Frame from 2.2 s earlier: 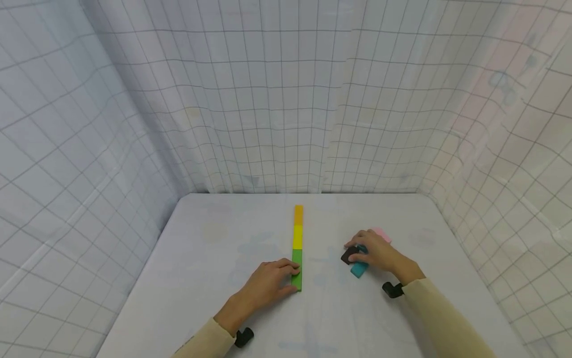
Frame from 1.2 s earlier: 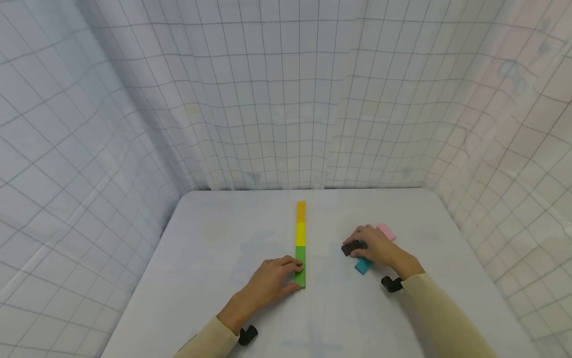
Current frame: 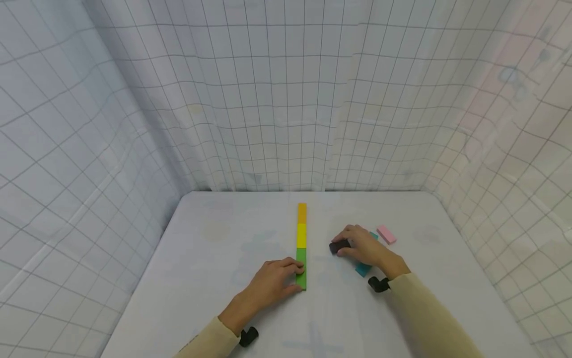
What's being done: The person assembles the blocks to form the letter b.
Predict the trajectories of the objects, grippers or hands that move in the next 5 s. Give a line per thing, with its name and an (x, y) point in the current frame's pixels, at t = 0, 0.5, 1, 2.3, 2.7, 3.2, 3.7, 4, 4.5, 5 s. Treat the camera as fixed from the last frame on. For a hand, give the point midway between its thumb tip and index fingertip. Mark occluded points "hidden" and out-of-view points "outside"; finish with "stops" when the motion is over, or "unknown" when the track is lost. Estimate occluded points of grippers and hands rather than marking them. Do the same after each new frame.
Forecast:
black block: (339, 246) (332, 242) (325, 240) (317, 237) stops
right hand: (325, 248) (317, 244) (312, 243) (303, 239) stops

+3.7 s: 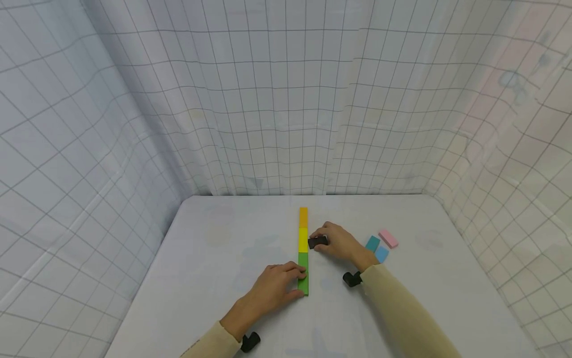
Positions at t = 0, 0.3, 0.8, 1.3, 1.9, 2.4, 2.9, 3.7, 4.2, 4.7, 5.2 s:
right hand: (303, 243) (303, 243) (303, 244) (305, 243) (315, 243) (326, 248) (342, 259) (354, 272) stops

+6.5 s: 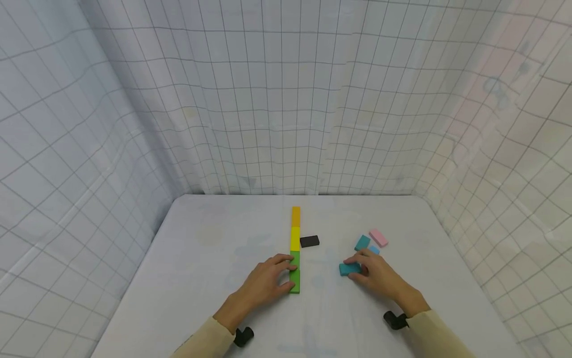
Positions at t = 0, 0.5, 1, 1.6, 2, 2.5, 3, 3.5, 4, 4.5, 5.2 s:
teal block: (349, 268) (345, 260) (341, 253) (336, 248) (333, 245) stops
right hand: (338, 270) (333, 259) (329, 254) (324, 247) (322, 245) (319, 243) (317, 243) (317, 243) (318, 243) (325, 242) (337, 244)

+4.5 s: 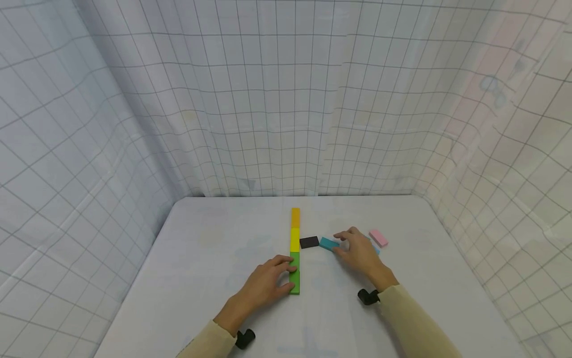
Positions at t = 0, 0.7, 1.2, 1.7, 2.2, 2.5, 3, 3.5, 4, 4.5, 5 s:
right hand: (325, 243) (337, 244) (345, 244) stops

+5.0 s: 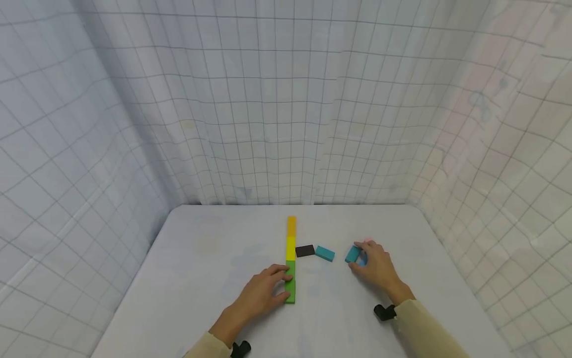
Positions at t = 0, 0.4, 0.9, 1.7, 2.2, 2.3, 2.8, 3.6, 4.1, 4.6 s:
teal block: (353, 255) (352, 254) (350, 260) (340, 271) stops
right hand: (343, 254) (343, 253) (340, 260) (330, 271) (329, 272) (329, 271) (328, 270) (328, 270) (337, 269) (347, 269)

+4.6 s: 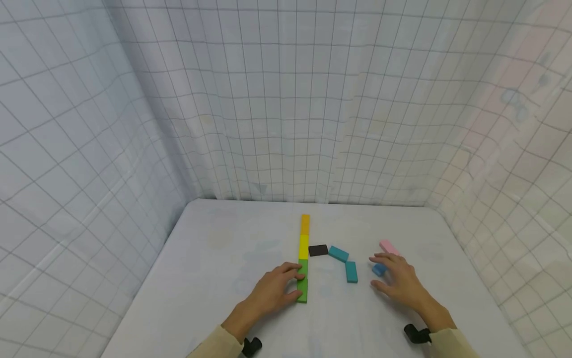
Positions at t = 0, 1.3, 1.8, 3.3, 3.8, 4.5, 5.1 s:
light blue block: (379, 270) (380, 268) (381, 269) (381, 276) (379, 273) (369, 276) (356, 282)
right hand: (361, 271) (366, 270) (367, 270) (368, 277) (368, 275) (358, 277) (345, 282)

